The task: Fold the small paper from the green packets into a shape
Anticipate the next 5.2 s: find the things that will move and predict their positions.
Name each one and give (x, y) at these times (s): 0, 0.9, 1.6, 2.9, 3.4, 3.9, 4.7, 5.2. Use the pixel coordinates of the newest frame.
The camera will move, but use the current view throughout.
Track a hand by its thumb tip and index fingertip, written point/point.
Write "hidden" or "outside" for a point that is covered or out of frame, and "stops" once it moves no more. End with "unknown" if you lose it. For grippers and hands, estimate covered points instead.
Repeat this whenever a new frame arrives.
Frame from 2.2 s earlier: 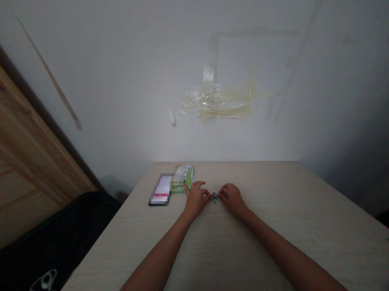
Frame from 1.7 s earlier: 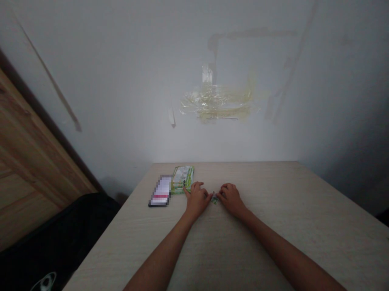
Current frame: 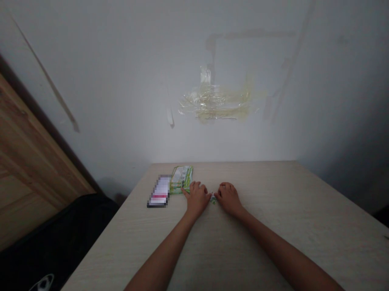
right hand: (216, 193)/(218, 192) (220, 193)/(214, 189) (220, 195)/(213, 193) (220, 196)/(212, 194) stops

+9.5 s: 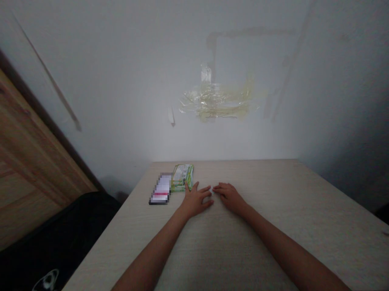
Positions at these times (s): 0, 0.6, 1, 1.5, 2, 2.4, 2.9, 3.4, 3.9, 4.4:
left hand: (213, 202)/(213, 196) (211, 199)/(213, 195) (209, 197)/(211, 193) (208, 194)/(209, 189) (208, 192)/(208, 185) (208, 193)/(208, 186) (210, 194)/(209, 186) (211, 197)/(210, 191) (211, 198)/(211, 193) (210, 198)/(211, 194)

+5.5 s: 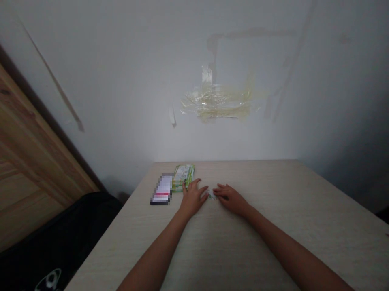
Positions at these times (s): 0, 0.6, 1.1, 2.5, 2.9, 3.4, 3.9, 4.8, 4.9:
small green and white paper: (211, 193) (210, 197) (213, 193) (217, 188) (213, 192) stops
left hand: (207, 195)/(208, 187) (206, 197)/(205, 193) (207, 193)/(206, 191) (206, 193)/(206, 185) (207, 194)/(209, 191) (209, 196)/(210, 190) (212, 201)/(211, 191) (207, 197)/(208, 195) (208, 198)/(209, 195)
right hand: (220, 198)/(212, 193) (217, 200)/(213, 192) (220, 195)/(219, 195) (223, 191)/(222, 192) (220, 197)/(217, 196) (221, 196)/(212, 194) (221, 196)/(214, 195) stops

